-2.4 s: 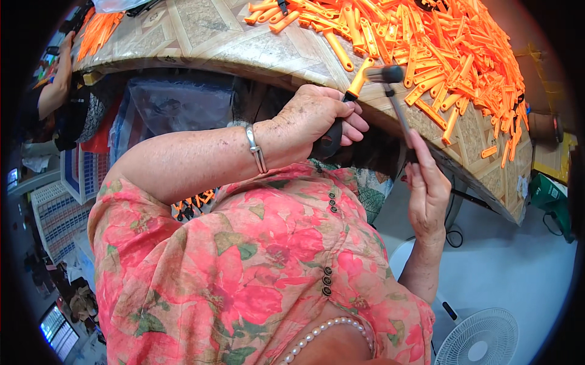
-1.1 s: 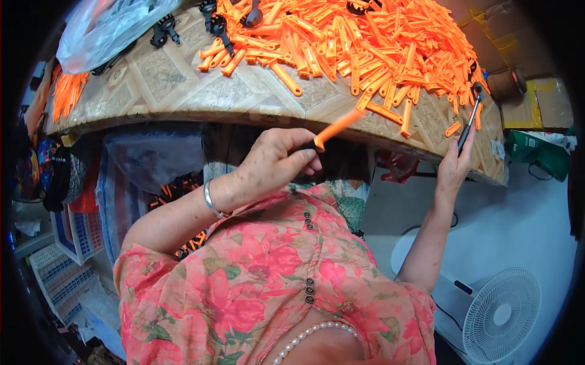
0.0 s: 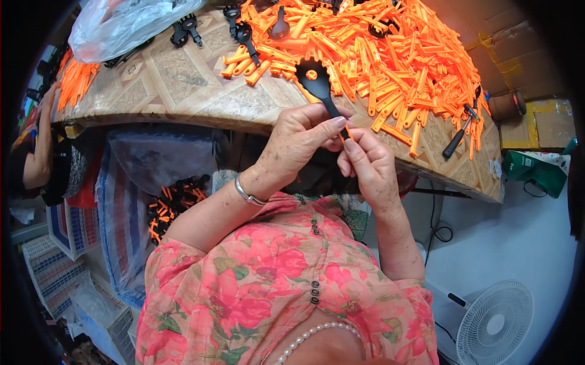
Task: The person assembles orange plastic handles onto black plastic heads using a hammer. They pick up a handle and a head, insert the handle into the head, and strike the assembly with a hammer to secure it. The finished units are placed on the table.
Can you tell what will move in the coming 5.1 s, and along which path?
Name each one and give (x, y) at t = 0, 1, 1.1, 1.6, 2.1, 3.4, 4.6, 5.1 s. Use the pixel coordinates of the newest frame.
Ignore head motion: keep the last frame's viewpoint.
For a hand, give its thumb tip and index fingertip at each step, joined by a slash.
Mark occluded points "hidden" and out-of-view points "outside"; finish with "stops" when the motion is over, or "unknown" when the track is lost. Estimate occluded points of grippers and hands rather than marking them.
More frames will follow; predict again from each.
black pasta server head: (316, 84) (296, 75) (297, 75) (296, 75) (295, 75) (293, 75) (292, 75) (285, 81)
orange plastic handle: (349, 142) (337, 138) (338, 138) (338, 136) (338, 135) (338, 137) (349, 124) (350, 131)
orange handle cover strip: hidden hidden hidden hidden hidden (374, 64) (350, 122) (350, 129)
left hand: (343, 121)/(348, 118) (321, 106)/(329, 106) (323, 106)/(330, 106) (324, 105)/(331, 108) (323, 104)/(330, 107) (320, 103)/(327, 103) (325, 105)/(337, 95) (332, 117)/(335, 101)
right hand: (348, 140)/(335, 139) (366, 57)/(375, 40) (356, 53)/(364, 34) (376, 57)/(375, 45) (348, 65)/(351, 54) (382, 71)/(379, 68) (359, 136)/(363, 118) (356, 141)/(366, 123)

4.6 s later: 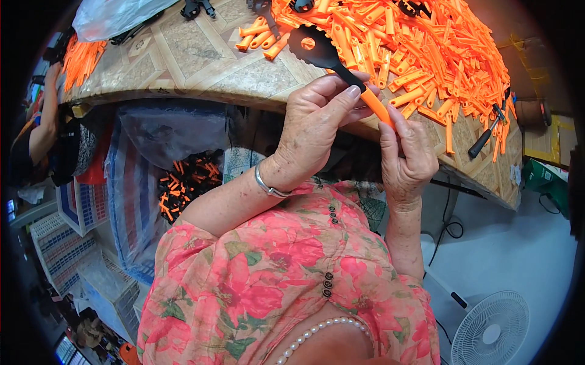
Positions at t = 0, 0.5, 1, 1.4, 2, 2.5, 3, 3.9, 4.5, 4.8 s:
small hammer with black grip: (487, 131) (487, 131) (487, 131) (487, 131) (487, 131) (488, 131) (392, 134) (378, 131) (490, 109) (485, 110)
black pasta server head: (317, 50) (309, 57) (323, 57) (340, 64) (309, 173) (311, 166) (322, 160) (323, 159) hidden hidden
orange plastic handle: (378, 109) (378, 117) (380, 129) (391, 132) (380, 161) (353, 110) (351, 99) (349, 95) hidden hidden
orange handle cover strip: (378, 107) (378, 115) (380, 127) (391, 131) (380, 161) (353, 110) (351, 99) (349, 95) hidden hidden
left hand: (353, 86)/(366, 77) (360, 100)/(363, 83) (368, 118)/(377, 102) (380, 132)/(388, 106) (360, 157)/(372, 174) (339, 135)/(345, 128) (342, 125)/(348, 130) (343, 123)/(348, 128) (140, 160)/(152, 160) (235, 81)/(234, 59)
right hand: (386, 123)/(392, 105) (382, 129)/(395, 111) (375, 135)/(374, 122) (383, 140)/(381, 130) (383, 162)/(386, 143) (479, 132)/(494, 127) (404, 170)/(406, 140) (395, 165)/(391, 135) (481, 125)/(489, 115) (453, 119)/(463, 101)

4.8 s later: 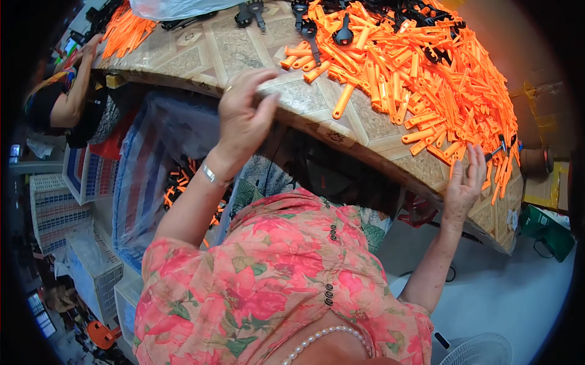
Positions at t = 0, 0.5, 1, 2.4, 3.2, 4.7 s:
black pasta server head: (310, 34) (310, 34) (310, 34) (310, 34) (310, 34) (371, 83)
orange plastic handle: hidden hidden hidden (401, 70) (410, 140) (398, 140)
orange handle cover strip: hidden hidden hidden (357, 76) (388, 115) hidden
left hand: (274, 93)/(277, 74) (364, 89)/(379, 84) (367, 87)/(368, 84) (357, 83)/(359, 68) (387, 120)/(393, 92) (384, 137)/(391, 122)
right hand: (458, 160)/(469, 144) (427, 176)/(429, 158) (392, 126)/(398, 103) (412, 81)/(404, 67) (394, 122)/(398, 111) (401, 148)/(406, 130)

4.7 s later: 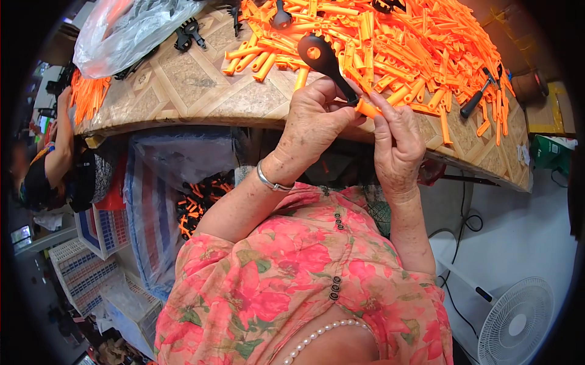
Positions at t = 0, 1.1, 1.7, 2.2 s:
black pasta server head: (322, 59) (316, 80) (314, 80) (319, 84)
orange plastic handle: (369, 109) (376, 120) (376, 122) (388, 136)
left hand: (355, 110)/(358, 91) (351, 97)/(362, 100) (354, 101)/(364, 103) (359, 112)/(370, 112)
right hand: (376, 116)/(374, 95) (381, 125)/(382, 110) (381, 128)/(382, 113) (380, 132)/(381, 121)

